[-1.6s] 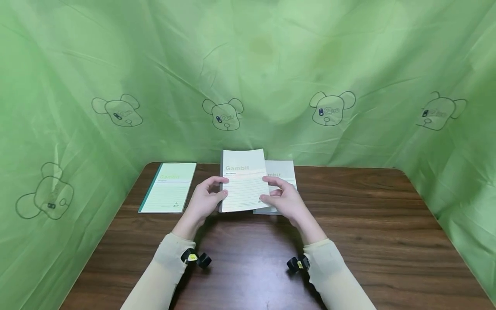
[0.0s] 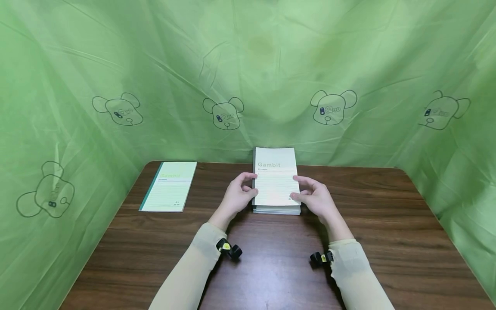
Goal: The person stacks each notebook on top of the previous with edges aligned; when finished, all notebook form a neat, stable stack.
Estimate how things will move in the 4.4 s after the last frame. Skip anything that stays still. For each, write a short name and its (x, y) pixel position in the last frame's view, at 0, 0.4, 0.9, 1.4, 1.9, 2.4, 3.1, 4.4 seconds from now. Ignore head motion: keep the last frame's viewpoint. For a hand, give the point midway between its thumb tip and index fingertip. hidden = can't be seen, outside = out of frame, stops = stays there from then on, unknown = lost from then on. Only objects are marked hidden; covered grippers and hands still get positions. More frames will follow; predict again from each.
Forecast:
left hand: (256, 184) (257, 186) (256, 189) (255, 190) (255, 190) (255, 189) (256, 191) (190, 183)
right hand: (292, 186) (292, 188) (292, 189) (293, 192) (295, 193) (295, 194) (294, 194) (238, 191)

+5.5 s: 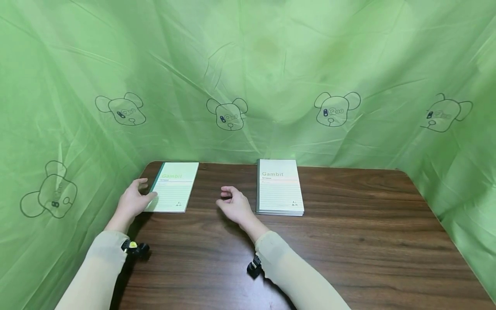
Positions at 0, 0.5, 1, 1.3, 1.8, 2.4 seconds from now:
green Gambit notebook: (172, 186) (185, 188) (195, 188) (198, 189) (197, 191) (202, 188)
left hand: (146, 186) (164, 192) (176, 197) (177, 198) (177, 194) (182, 193)

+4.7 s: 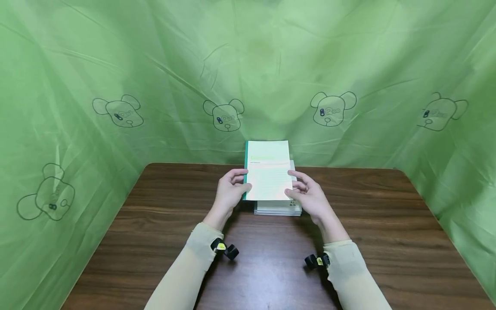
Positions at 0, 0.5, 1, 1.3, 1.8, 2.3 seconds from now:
green Gambit notebook: (268, 171) (275, 175) (276, 178) (277, 180) stops
left hand: (249, 179) (257, 183) (259, 186) stops
right hand: (287, 182) (293, 184) (293, 188) (293, 189) (295, 193) (296, 194)

